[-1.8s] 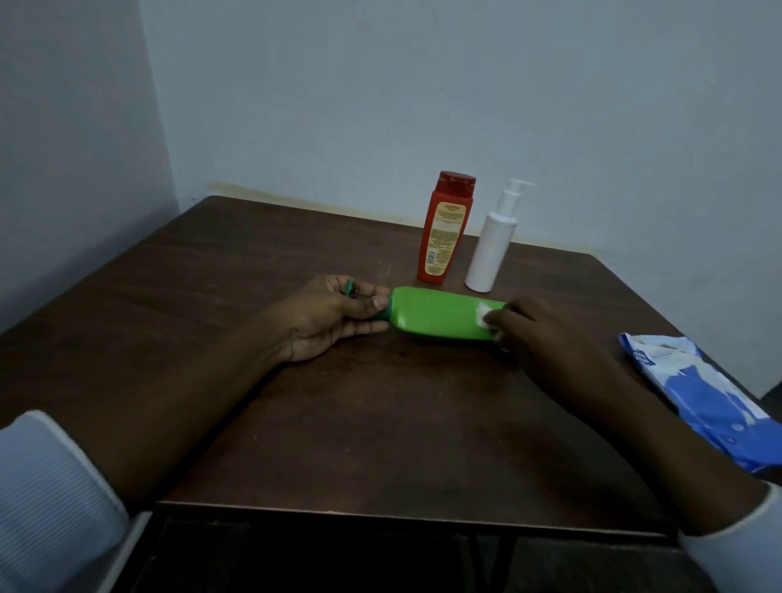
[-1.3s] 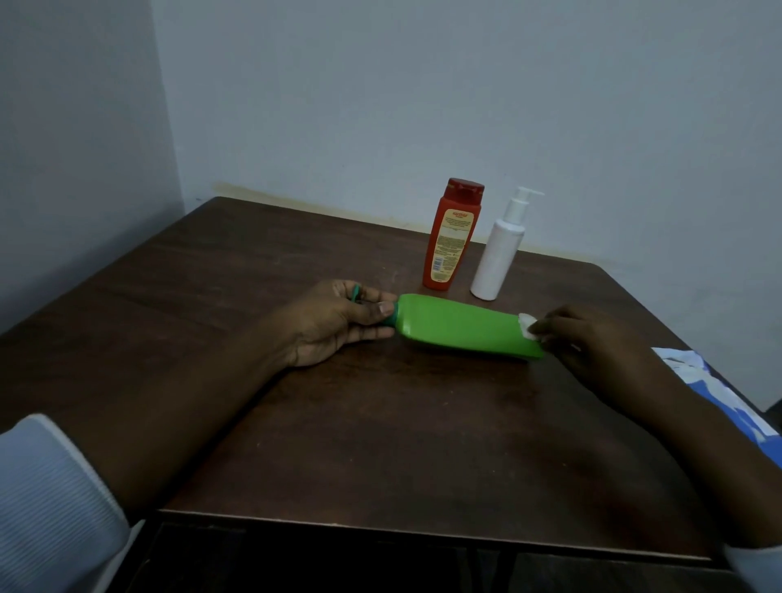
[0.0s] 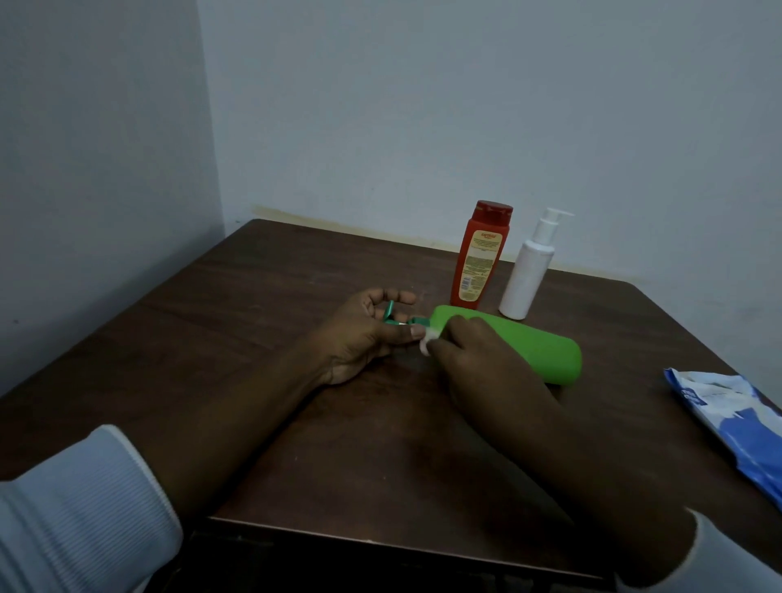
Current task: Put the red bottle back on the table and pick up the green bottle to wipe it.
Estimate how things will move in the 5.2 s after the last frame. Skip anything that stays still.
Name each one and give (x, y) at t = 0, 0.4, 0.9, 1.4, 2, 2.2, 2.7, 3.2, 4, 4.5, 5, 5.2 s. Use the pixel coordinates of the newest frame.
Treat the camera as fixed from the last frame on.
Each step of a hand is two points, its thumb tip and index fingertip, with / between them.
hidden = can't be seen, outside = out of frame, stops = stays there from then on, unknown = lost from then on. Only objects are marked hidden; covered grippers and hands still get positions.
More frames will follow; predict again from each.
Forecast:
green pump bottle: (503, 337) (538, 348) (467, 352) (449, 347) (472, 338) (520, 343) (445, 358) (449, 356) (477, 352) (474, 352) (458, 355) (486, 348)
white wet wipe: (429, 340) (421, 313) (449, 300) (448, 328) (445, 360) (428, 361) (428, 327) (434, 323) (490, 330) (474, 324) (442, 320) (514, 328)
left hand: (417, 337)/(416, 303) (415, 340)/(413, 306) (419, 344)/(420, 299) (412, 357)/(418, 310) (408, 354)/(409, 313) (409, 359)/(413, 313) stops
right hand: (439, 368)/(428, 346) (437, 319)/(423, 301) (468, 299)/(453, 289) (458, 363)/(444, 327) (465, 393)/(446, 361) (450, 379)/(433, 359) (449, 361)/(427, 330) (450, 333)/(431, 310) (489, 314)/(483, 310) (478, 317)/(461, 305) (458, 321)/(437, 308) (518, 322)/(499, 314)

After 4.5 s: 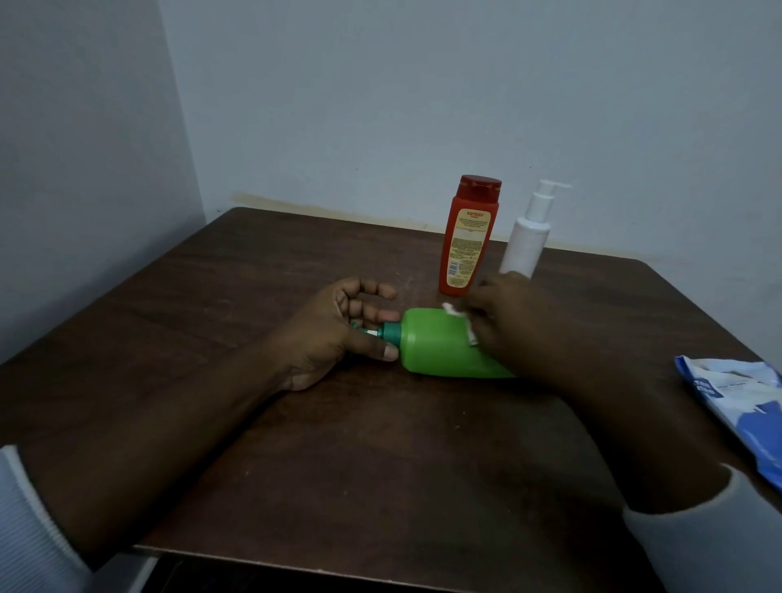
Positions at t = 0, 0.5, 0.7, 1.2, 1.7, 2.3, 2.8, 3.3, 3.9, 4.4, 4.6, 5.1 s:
green pump bottle: (459, 346) (441, 349) (472, 341) (467, 346) (469, 343) (466, 342) (459, 343) (464, 339) (469, 332) (468, 328) (440, 328) (440, 330)
white wet wipe: (459, 315) (423, 311) (505, 318) (502, 323) (503, 328) (492, 329) (468, 331) (505, 332) (533, 339) (521, 333) (461, 332) (454, 328)
left hand: (387, 362)/(394, 301) (386, 364)/(392, 306) (386, 361)/(391, 303) (379, 363)/(386, 303) (383, 354)/(389, 302) (383, 347)/(392, 308) (387, 338)/(396, 310) (386, 339)/(396, 316) (389, 329)/(398, 314) (390, 325)/(401, 314) (388, 326)/(397, 313) (390, 334)/(397, 310)
right hand: (463, 307)/(445, 294) (441, 312)/(419, 298) (509, 311)/(489, 302) (512, 316)/(488, 309) (514, 330)/(495, 320) (500, 330)/(487, 322) (477, 331)/(462, 326) (514, 333)/(500, 324) (541, 346)/(529, 334) (525, 337)/(511, 327) (474, 335)/(456, 326) (462, 327)/(449, 324)

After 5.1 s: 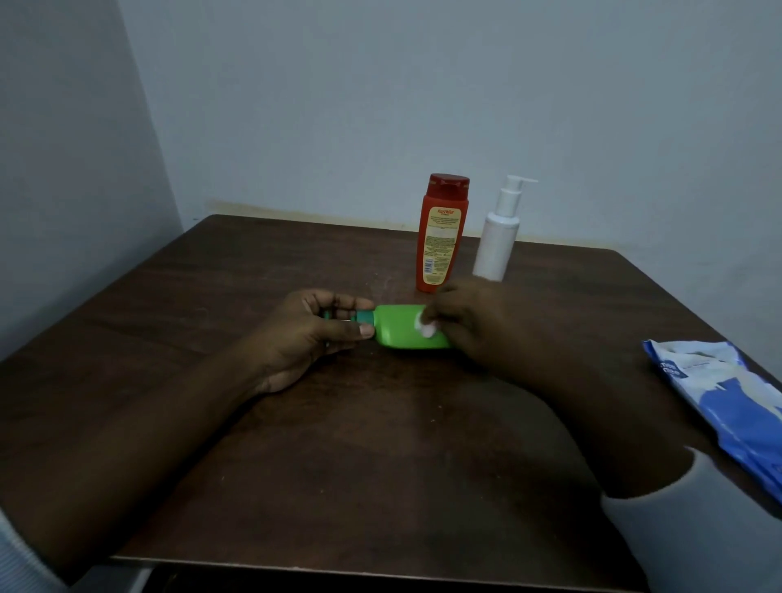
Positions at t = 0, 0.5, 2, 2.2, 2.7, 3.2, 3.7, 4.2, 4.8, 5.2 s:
green pump bottle: (413, 328) (446, 331) (440, 329) (431, 335) (457, 331) (460, 330) (437, 312) (453, 281) (434, 285) (435, 283)
white wet wipe: (426, 325) (482, 311) (434, 290) (399, 293) (467, 305) (500, 305) (479, 305) (503, 240) (483, 227) (466, 239)
left hand: (364, 334)/(371, 310) (364, 345)/(368, 296) (373, 350)/(365, 293) (378, 349)/(372, 291) (381, 351)/(370, 295) (382, 343)/(372, 285) (375, 280)/(343, 221) (493, 187)/(441, 119) (448, 258)/(440, 235) (451, 256)/(435, 228)
right hand: (434, 324)/(422, 321) (487, 308)/(476, 301) (448, 287)/(436, 278) (426, 288)/(396, 273) (467, 295)/(442, 289) (507, 299)/(485, 300) (474, 293)/(461, 287) (514, 228)/(505, 209) (487, 213)/(493, 193) (475, 233)/(480, 208)

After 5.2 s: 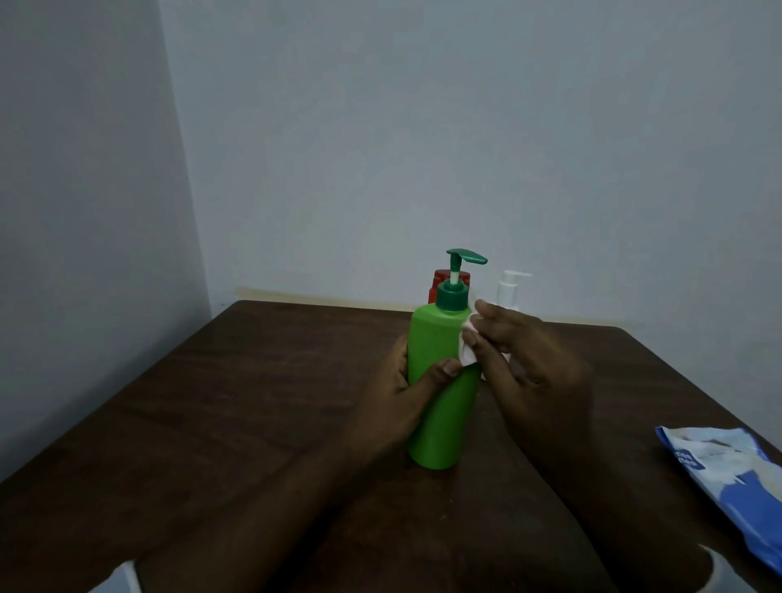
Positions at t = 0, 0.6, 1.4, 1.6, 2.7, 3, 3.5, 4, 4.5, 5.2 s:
green pump bottle: (442, 379) (439, 385) (359, 339) (363, 343) (414, 390) (436, 416) (413, 391) (414, 400) (406, 380) (390, 364)
white wet wipe: (468, 342) (463, 337) (408, 393) (420, 401) (414, 367) (449, 337) (391, 391) (409, 372) (386, 403) (388, 412)
left hand: (455, 356)/(441, 327) (456, 357)/(442, 326) (341, 296)/(353, 297) (348, 296)/(368, 312) (394, 330)/(441, 355) (428, 343)/(477, 391) (411, 333)/(459, 376) (406, 336)/(458, 377) (394, 323)/(455, 366) (363, 310)/(427, 346)
right hand: (475, 337)/(478, 315) (473, 335)/(471, 307) (407, 396)/(400, 379) (421, 401)/(414, 395) (432, 376)/(417, 357) (467, 358)/(455, 333) (410, 393)/(401, 382) (434, 388)/(416, 366) (407, 406)/(394, 392) (411, 415)/(388, 402)

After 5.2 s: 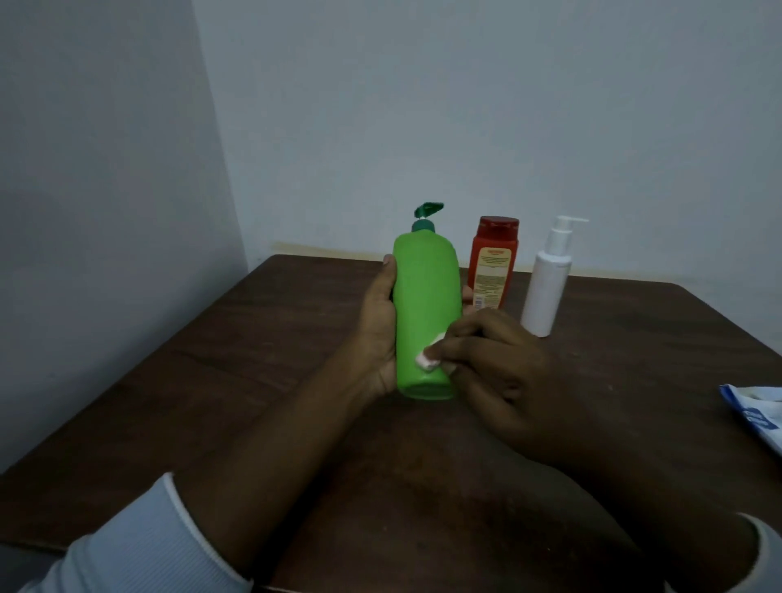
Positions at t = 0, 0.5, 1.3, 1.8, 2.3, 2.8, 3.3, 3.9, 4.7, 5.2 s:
green pump bottle: (426, 311) (406, 315) (414, 323) (413, 326) (412, 332) (412, 325) (412, 323) (410, 324) (415, 324) (426, 302)
white wet wipe: (429, 356) (439, 313) (423, 342) (437, 338) (440, 326) (441, 332) (417, 350) (429, 328) (442, 326) (492, 294)
left hand: (398, 255)/(465, 292) (391, 275)/(424, 296) (396, 300)/(426, 310) (394, 300)/(418, 312) (402, 303)/(420, 315) (390, 300)/(416, 309) (397, 297)/(424, 315) (411, 294)/(436, 309) (405, 293)/(425, 304) (392, 248)/(470, 284)
right hand: (453, 359)/(429, 345) (461, 338)/(450, 308) (431, 355)/(431, 340) (438, 351)/(447, 345) (448, 343)/(452, 334) (448, 342)/(448, 328) (420, 376)/(411, 355) (440, 351)/(431, 331) (451, 340)/(450, 322) (509, 309)/(503, 289)

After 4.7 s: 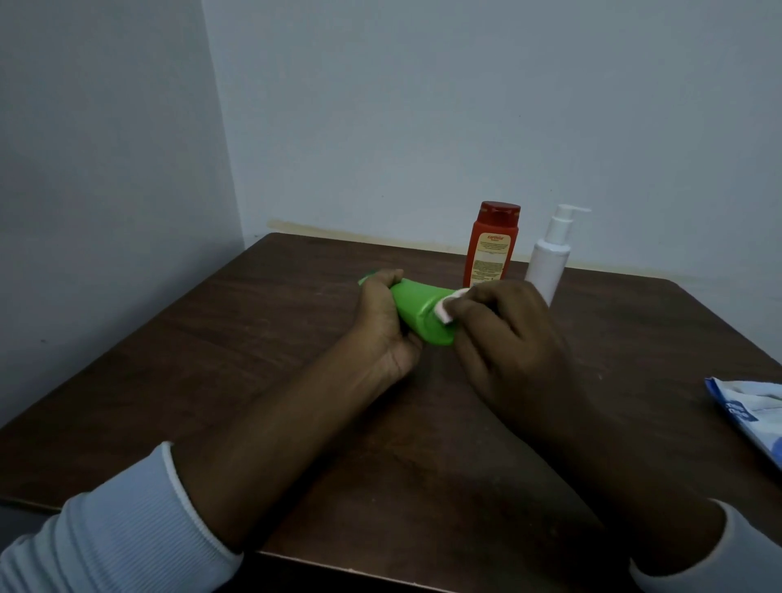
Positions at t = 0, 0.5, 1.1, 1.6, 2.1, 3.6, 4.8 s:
green pump bottle: (419, 306) (432, 282) (472, 311) (477, 316) (433, 284) (448, 298) (458, 319)
white wet wipe: (447, 306) (501, 275) (460, 302) (540, 243) (414, 381) (425, 322) (439, 336)
left hand: (411, 273)/(430, 286) (401, 226)/(477, 266) (463, 256)/(529, 298) (458, 251)/(532, 311) (415, 228)/(483, 266) (413, 238)/(492, 284) (434, 258)/(504, 313)
right hand: (456, 320)/(456, 302) (516, 290)/(512, 271) (475, 322)/(460, 302) (555, 262)/(549, 233) (434, 376)/(420, 364) (453, 333)/(431, 312) (462, 331)/(443, 319)

